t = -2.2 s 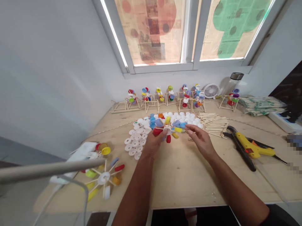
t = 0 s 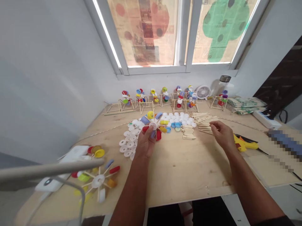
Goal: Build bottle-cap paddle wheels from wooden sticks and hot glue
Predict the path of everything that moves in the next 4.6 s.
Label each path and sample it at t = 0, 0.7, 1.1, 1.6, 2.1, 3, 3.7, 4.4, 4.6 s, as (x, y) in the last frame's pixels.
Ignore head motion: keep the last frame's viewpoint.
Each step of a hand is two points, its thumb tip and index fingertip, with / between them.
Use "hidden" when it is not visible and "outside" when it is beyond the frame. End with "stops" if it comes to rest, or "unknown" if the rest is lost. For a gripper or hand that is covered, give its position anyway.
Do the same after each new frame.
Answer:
bottle-cap paddle wheel with red, yellow and blue caps: (154, 126) (154, 125) (155, 125) (156, 125) (157, 127) (164, 139) (163, 142) (150, 146) (140, 147)
left hand: (153, 126)/(152, 127) (154, 126)/(151, 127) (156, 127)/(152, 126) (158, 127)/(153, 126) (158, 129)/(152, 127) (165, 142)/(161, 139) (163, 145)/(158, 141) (150, 148)/(145, 144) (141, 147)/(137, 147)
right hand: (210, 125)/(208, 125) (197, 139)/(195, 137) (198, 139)/(195, 138) (198, 140)/(195, 138) (200, 137)/(197, 134) (172, 160)/(170, 142) (187, 150)/(181, 149) unknown

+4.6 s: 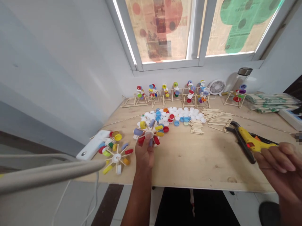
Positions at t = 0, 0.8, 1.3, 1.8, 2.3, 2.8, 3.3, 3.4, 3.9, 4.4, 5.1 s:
bottle-cap paddle wheel with red, yellow and blue caps: (149, 134) (168, 140) (178, 145) (174, 143) (170, 142) (169, 142) (170, 145) stops
thin wooden axle stick: hidden hidden hidden hidden hidden hidden (190, 135) (189, 135) (184, 138) (183, 139) (180, 141)
left hand: (149, 135)/(146, 134) (168, 140)/(164, 137) (178, 146)/(174, 139) (173, 144)/(170, 142) (169, 143)/(168, 139) (167, 142)/(166, 139) (166, 145)/(169, 142) stops
right hand: outside/(291, 175) (189, 149)/(187, 139) (184, 150)/(180, 142) (213, 131)/(212, 129) (214, 128)/(214, 130) (211, 130)/(205, 125) (192, 133)/(194, 130) (191, 133)/(193, 130) (188, 135)/(191, 133) (188, 136)/(191, 134) (185, 138)/(187, 137)

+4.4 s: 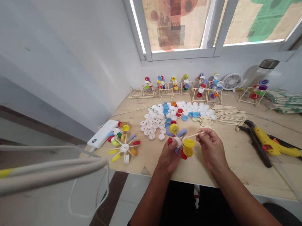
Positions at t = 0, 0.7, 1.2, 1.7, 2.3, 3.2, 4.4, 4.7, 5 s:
bottle-cap paddle wheel with red, yellow and blue caps: (179, 142) (180, 141) (180, 139) (182, 138) (183, 140) (178, 148) (183, 167) (185, 160) (193, 154)
thin wooden axle stick: (193, 135) (189, 137) (186, 137) (184, 137) (183, 139) (183, 144) (183, 165) (184, 158) (191, 154)
left hand: (176, 142)/(179, 137) (178, 141)/(180, 138) (172, 138)/(179, 135) (171, 134)/(180, 132) (172, 142)/(171, 137) (175, 151)/(176, 149) (178, 166)/(180, 166) (172, 158)/(173, 153) (162, 143)/(163, 138)
right hand: (199, 133)/(202, 131) (196, 135)/(197, 133) (195, 136)/(195, 136) (197, 136)/(197, 136) (196, 138)/(196, 137) (201, 147)/(201, 146) (196, 168)/(192, 168) (201, 163)/(197, 164) (206, 158)/(202, 157)

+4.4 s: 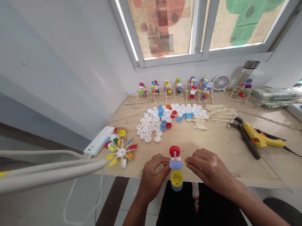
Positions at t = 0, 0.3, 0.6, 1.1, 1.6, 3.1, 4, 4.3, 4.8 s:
bottle-cap paddle wheel with red, yellow and blue caps: (176, 165) (178, 158) (185, 152) (173, 150) (158, 148) (142, 148) (142, 148) (142, 148) (152, 145)
multicolored paddle wheel with one white paddle: (121, 153) (121, 153) (121, 153) (121, 153) (121, 153) (121, 153) (125, 138) stops
thin wooden axle stick: (176, 163) (178, 157) (184, 152) (175, 150) (164, 148) (164, 146) (166, 151) (166, 152) (167, 150)
white bottle cap: (158, 139) (158, 139) (158, 139) (157, 138) (137, 154) (130, 162) (125, 140) (124, 147) (143, 158)
left hand: (172, 165)/(174, 165) (167, 157)/(168, 153) (158, 144)/(158, 140) (156, 141)/(157, 137) (140, 158)/(132, 152) (131, 166)/(123, 163) (125, 141)/(118, 140) (124, 149)/(115, 148) (143, 163)/(135, 157)
right hand: (189, 165)/(186, 165) (193, 159)/(190, 161) (198, 154)/(194, 154) (184, 152)/(181, 153) (167, 147)/(165, 149) (164, 148)/(161, 147) (166, 152)/(163, 152) (167, 154)/(164, 155) (169, 150)/(165, 151)

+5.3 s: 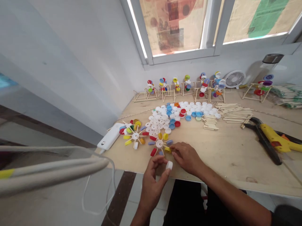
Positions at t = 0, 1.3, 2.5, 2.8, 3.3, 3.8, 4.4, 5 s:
bottle-cap paddle wheel with red, yellow and blue caps: (159, 144) (152, 144) stops
white bottle cap: (169, 165) (186, 146) (199, 134) stops
left hand: (169, 169)/(164, 159) (187, 150)/(185, 142) (167, 122)/(162, 115) (168, 121)/(167, 114) (149, 117)/(149, 115) (151, 126)/(149, 123) (150, 128)/(150, 126) (185, 139)/(185, 135)
right hand: (174, 153)/(169, 151) (187, 144)/(182, 142) (196, 133)/(193, 134) (196, 133)/(193, 134) (196, 134)/(193, 136) (195, 134)/(193, 136) (196, 135)/(192, 135) (196, 135)/(193, 131)

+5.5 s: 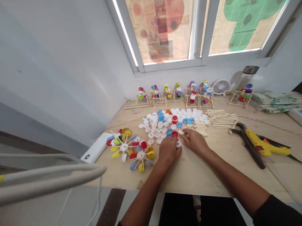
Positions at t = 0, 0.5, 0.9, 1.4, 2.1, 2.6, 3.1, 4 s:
white bottle cap with center hole: (179, 144) (179, 143) (179, 143) (181, 142) (185, 143) (186, 146) stops
left hand: (179, 147)/(178, 143) (179, 145)/(178, 142) (179, 145)/(179, 141) (180, 145)/(180, 139) (183, 147)/(185, 143) (186, 151)/(186, 142) (186, 149)/(186, 145) (165, 153)/(165, 146)
right hand: (184, 136)/(182, 132) (183, 137)/(183, 138) (185, 134)/(183, 134) (182, 138)/(179, 137) (251, 142)/(245, 138) (270, 152)/(264, 142) (269, 150)/(262, 140) (270, 152)/(262, 140)

